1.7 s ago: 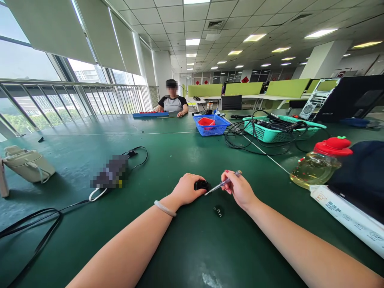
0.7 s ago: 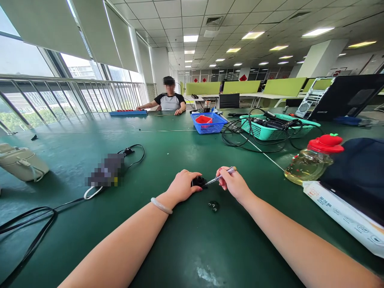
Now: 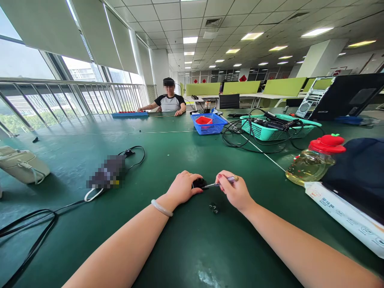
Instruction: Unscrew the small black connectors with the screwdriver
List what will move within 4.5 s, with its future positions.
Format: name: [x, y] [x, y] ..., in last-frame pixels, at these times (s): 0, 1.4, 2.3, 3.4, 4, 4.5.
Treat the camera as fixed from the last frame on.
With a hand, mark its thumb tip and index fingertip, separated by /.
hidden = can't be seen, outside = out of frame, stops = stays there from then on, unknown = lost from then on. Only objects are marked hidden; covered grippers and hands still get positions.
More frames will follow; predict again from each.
slim silver screwdriver: [221, 182] [220, 179] [222, 178] [224, 180] [225, 179] [226, 176]
small black connector housing: [199, 184] [200, 185] [200, 181] [200, 185] [203, 192] [174, 210]
small black connector insert with metal pins: [214, 209] [214, 209] [214, 209] [208, 194] [207, 194] [177, 212]
left hand: [203, 191]/[203, 179] [202, 190]/[203, 180] [201, 184]/[204, 175] [205, 187]/[208, 180] [211, 200]/[211, 191] [176, 214]/[179, 209]
right hand: [219, 174]/[217, 185] [219, 170]/[218, 180] [221, 169]/[218, 179] [223, 166]/[224, 180] [227, 164]/[228, 175] [227, 161]/[228, 173]

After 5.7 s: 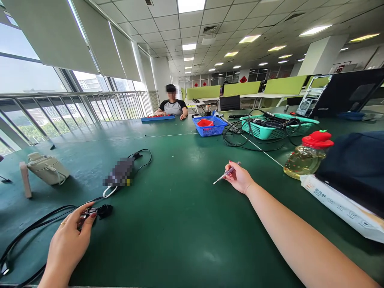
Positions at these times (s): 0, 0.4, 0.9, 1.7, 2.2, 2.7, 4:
left hand: [92, 211]/[94, 204] [96, 200]/[97, 200] [102, 203]/[98, 207] [107, 202]/[97, 208] [107, 204]/[100, 204] [105, 200]/[103, 198] [110, 200]/[101, 205]

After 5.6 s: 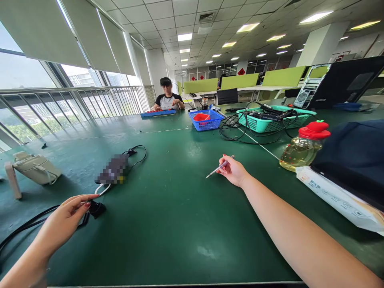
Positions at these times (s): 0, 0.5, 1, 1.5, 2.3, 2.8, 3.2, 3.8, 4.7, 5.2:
slim silver screwdriver: [220, 166] [220, 166] [220, 166] [220, 167] [220, 166] [220, 167] [220, 166] [220, 167] [219, 166] [208, 180]
small black connector housing: hidden [99, 210] [100, 210] [98, 211] [102, 205] [100, 208] [95, 208] [92, 209] [183, 177] [195, 176]
right hand: [221, 153]/[222, 163] [221, 153]/[223, 163] [221, 153]/[223, 163] [221, 153]/[223, 163] [221, 153]/[223, 164] [221, 153]/[222, 163] [220, 154]/[222, 164] [220, 154]/[221, 164] [221, 154]/[220, 163] [197, 180]/[204, 184]

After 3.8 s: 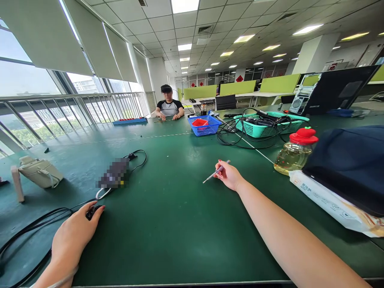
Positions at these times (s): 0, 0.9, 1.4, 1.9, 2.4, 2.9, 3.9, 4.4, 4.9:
slim silver screwdriver: [217, 171] [216, 170] [203, 183] [200, 191] [200, 191] [201, 187] [202, 189] [203, 187] [227, 164]
small black connector housing: [93, 212] [182, 181] [193, 180] stops
left hand: [102, 205]/[95, 204] [185, 185]/[187, 178] [195, 185]/[197, 174] [193, 183]/[196, 176] stops
right hand: [217, 159]/[218, 169] [218, 158]/[216, 168] [194, 183]/[201, 187] [193, 188]/[197, 194] [193, 193]/[199, 196] [195, 186]/[199, 193] [197, 189]/[200, 194] [197, 188]/[202, 194] [215, 171]/[221, 163]

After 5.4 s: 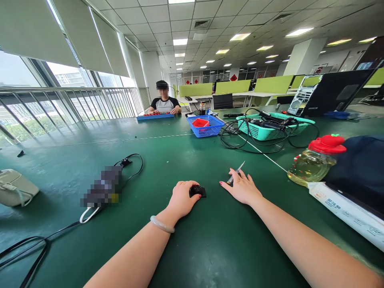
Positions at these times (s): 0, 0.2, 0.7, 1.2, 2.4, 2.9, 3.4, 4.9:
slim silver screwdriver: [236, 173] [236, 173] [236, 173] [236, 173] [214, 211] [215, 210] [217, 207] [220, 203]
right hand: [221, 181]/[229, 171] [221, 181]/[229, 171] [221, 181]/[229, 171] [222, 181]/[228, 172] [210, 210]/[209, 214] [211, 208]/[210, 212] [213, 206]/[211, 210] [216, 201]/[212, 206]

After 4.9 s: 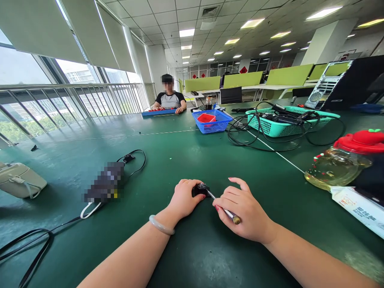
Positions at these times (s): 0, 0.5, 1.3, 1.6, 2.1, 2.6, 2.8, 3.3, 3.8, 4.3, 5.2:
slim silver screwdriver: [224, 207] [230, 186] [227, 184] [228, 184] [227, 183] [225, 182] [225, 182] [228, 191] [229, 195] [225, 192] [223, 192]
right hand: [220, 204]/[215, 209] [228, 181]/[223, 188] [227, 179]/[219, 181] [228, 178]/[219, 182] [227, 178]/[227, 171] [228, 178]/[225, 171] [229, 177]/[225, 175] [232, 175]/[231, 177] [228, 194]/[224, 187] [225, 194]/[218, 185] [227, 192]/[218, 184]

